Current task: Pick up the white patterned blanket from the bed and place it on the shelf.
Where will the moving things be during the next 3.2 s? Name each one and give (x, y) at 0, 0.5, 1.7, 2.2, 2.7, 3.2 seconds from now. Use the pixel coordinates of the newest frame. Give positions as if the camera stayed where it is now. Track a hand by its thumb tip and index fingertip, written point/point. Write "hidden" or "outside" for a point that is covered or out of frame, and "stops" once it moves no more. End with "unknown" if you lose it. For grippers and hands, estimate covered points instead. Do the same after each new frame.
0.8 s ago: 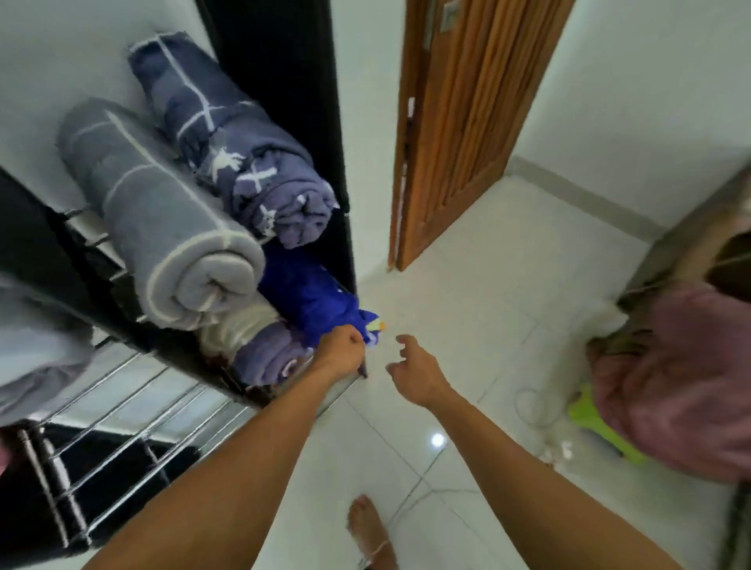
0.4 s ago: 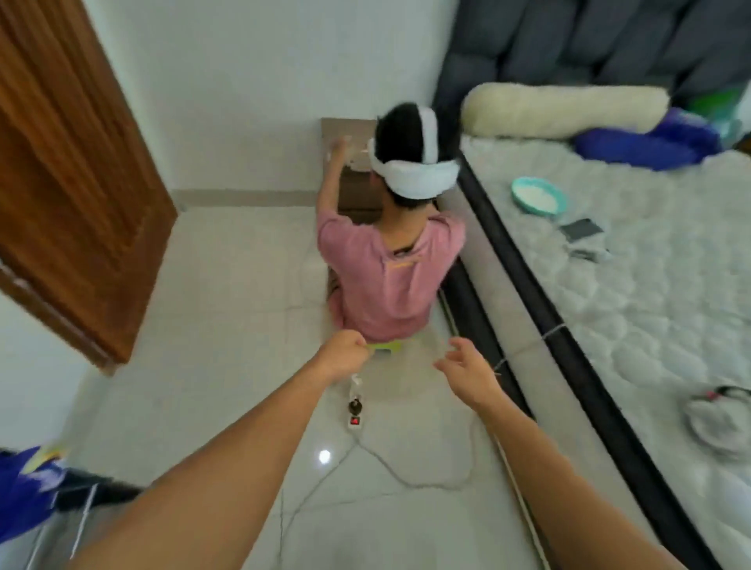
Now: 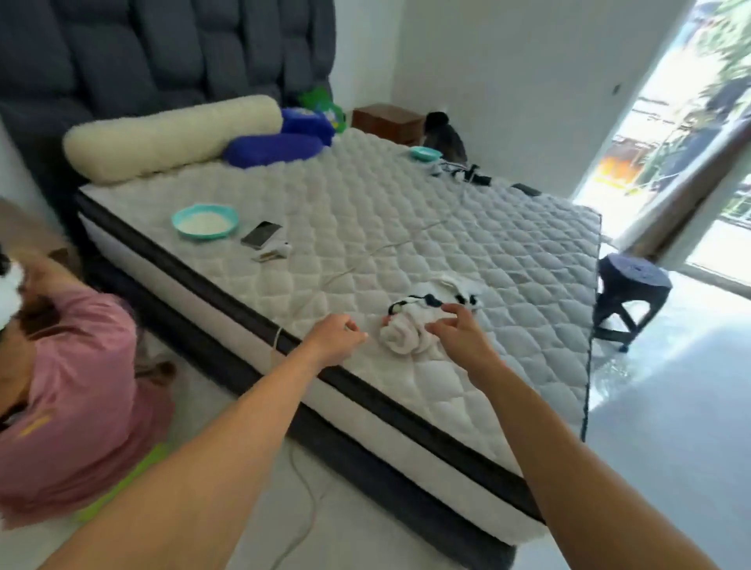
white blanket with black pattern: (425, 315) (425, 315) (412, 334) (273, 361) outside hidden
left hand: (368, 332)/(360, 339) (455, 285)/(446, 292) (424, 301)/(393, 307) (289, 391)/(251, 402) outside unknown
right hand: (426, 323)/(437, 308) (505, 275)/(517, 273) (429, 301)/(434, 309) (308, 350)/(306, 345) outside unknown

